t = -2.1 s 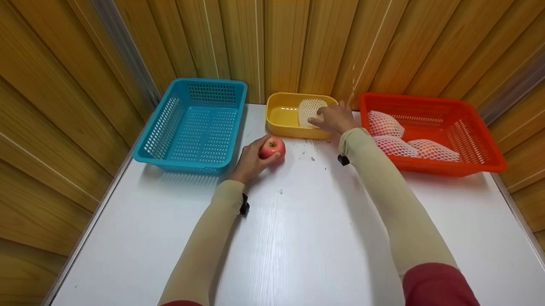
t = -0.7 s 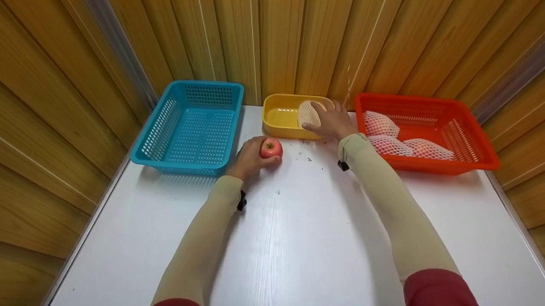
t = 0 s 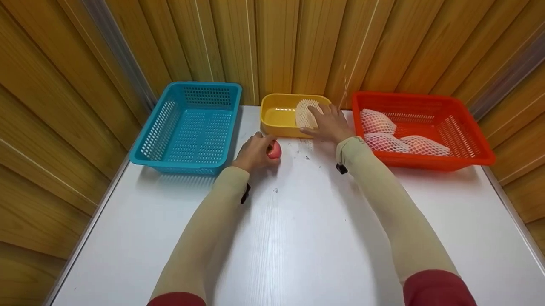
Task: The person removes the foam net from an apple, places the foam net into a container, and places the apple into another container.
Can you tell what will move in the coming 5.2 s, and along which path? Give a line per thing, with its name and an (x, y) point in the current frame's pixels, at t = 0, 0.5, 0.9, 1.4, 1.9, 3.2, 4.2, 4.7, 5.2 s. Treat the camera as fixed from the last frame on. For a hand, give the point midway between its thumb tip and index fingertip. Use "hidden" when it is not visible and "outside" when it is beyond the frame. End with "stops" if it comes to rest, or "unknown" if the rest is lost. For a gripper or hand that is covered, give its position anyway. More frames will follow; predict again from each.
bare red apple: (271, 150) (273, 144) (270, 138) (258, 124) (233, 118) (184, 121) (173, 127) (172, 130) (173, 135)
left hand: (282, 154) (284, 148) (281, 143) (269, 129) (244, 122) (194, 125) (182, 128) (181, 129) (180, 133)

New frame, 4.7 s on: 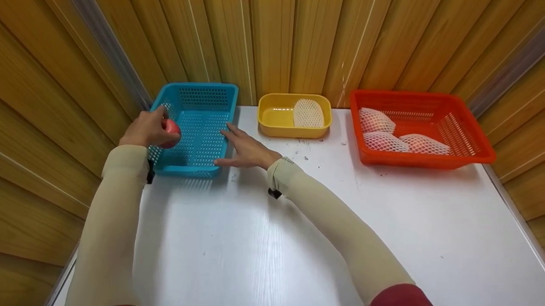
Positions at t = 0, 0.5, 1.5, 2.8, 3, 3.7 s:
bare red apple: (168, 133) (169, 138) (175, 152) stops
left hand: (177, 132) (177, 136) (180, 149) (178, 148) (179, 144) unknown

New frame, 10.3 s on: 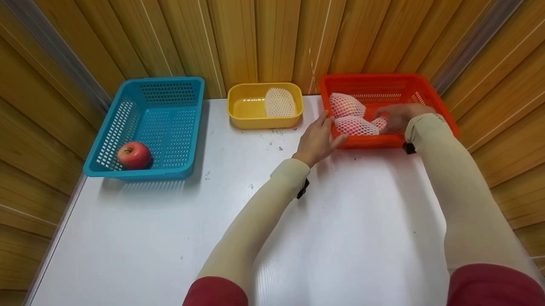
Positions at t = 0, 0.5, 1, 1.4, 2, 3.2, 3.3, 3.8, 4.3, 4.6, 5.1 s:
apple in white foam net: (387, 125) (387, 124) (389, 119) (389, 116) (391, 114) (390, 101) (389, 100) (387, 93) (383, 89) (378, 88) (365, 87)
left hand: (346, 130) (346, 131) (346, 131) (346, 130) (345, 130) (331, 121) (330, 121) (320, 119) (309, 116) (301, 114) (288, 114)
right hand: (380, 128) (379, 129) (383, 125) (383, 121) (385, 116) (385, 103) (384, 103) (383, 97) (382, 91) (376, 90) (363, 91)

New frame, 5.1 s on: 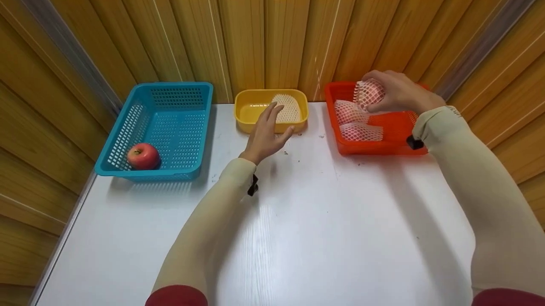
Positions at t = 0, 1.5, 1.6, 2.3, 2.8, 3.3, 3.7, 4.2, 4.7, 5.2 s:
apple in white foam net: (370, 94) (329, 107) (326, 109) (309, 117) (295, 122) (285, 127) (278, 131) (273, 134) (267, 139) (262, 141)
left hand: (294, 119) (266, 124) (265, 124) (257, 127) (252, 128) (249, 131) stops
right hand: (367, 99) (328, 112) (325, 113) (308, 120) (293, 126) (283, 130) (277, 134) (271, 137) (265, 141) (261, 144)

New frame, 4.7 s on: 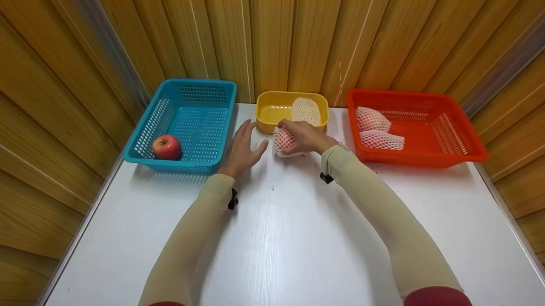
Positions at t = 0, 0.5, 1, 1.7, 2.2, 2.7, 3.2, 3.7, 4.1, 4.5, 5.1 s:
left hand: (267, 134) (266, 134) (265, 134) (266, 136) (266, 136) (266, 137) (266, 139) (266, 140) (267, 141) (266, 144) (273, 148)
right hand: (284, 143) (279, 145) (278, 145) (278, 145) (278, 146) (280, 148) (283, 149) (287, 150) (290, 150) (293, 147) (299, 152)

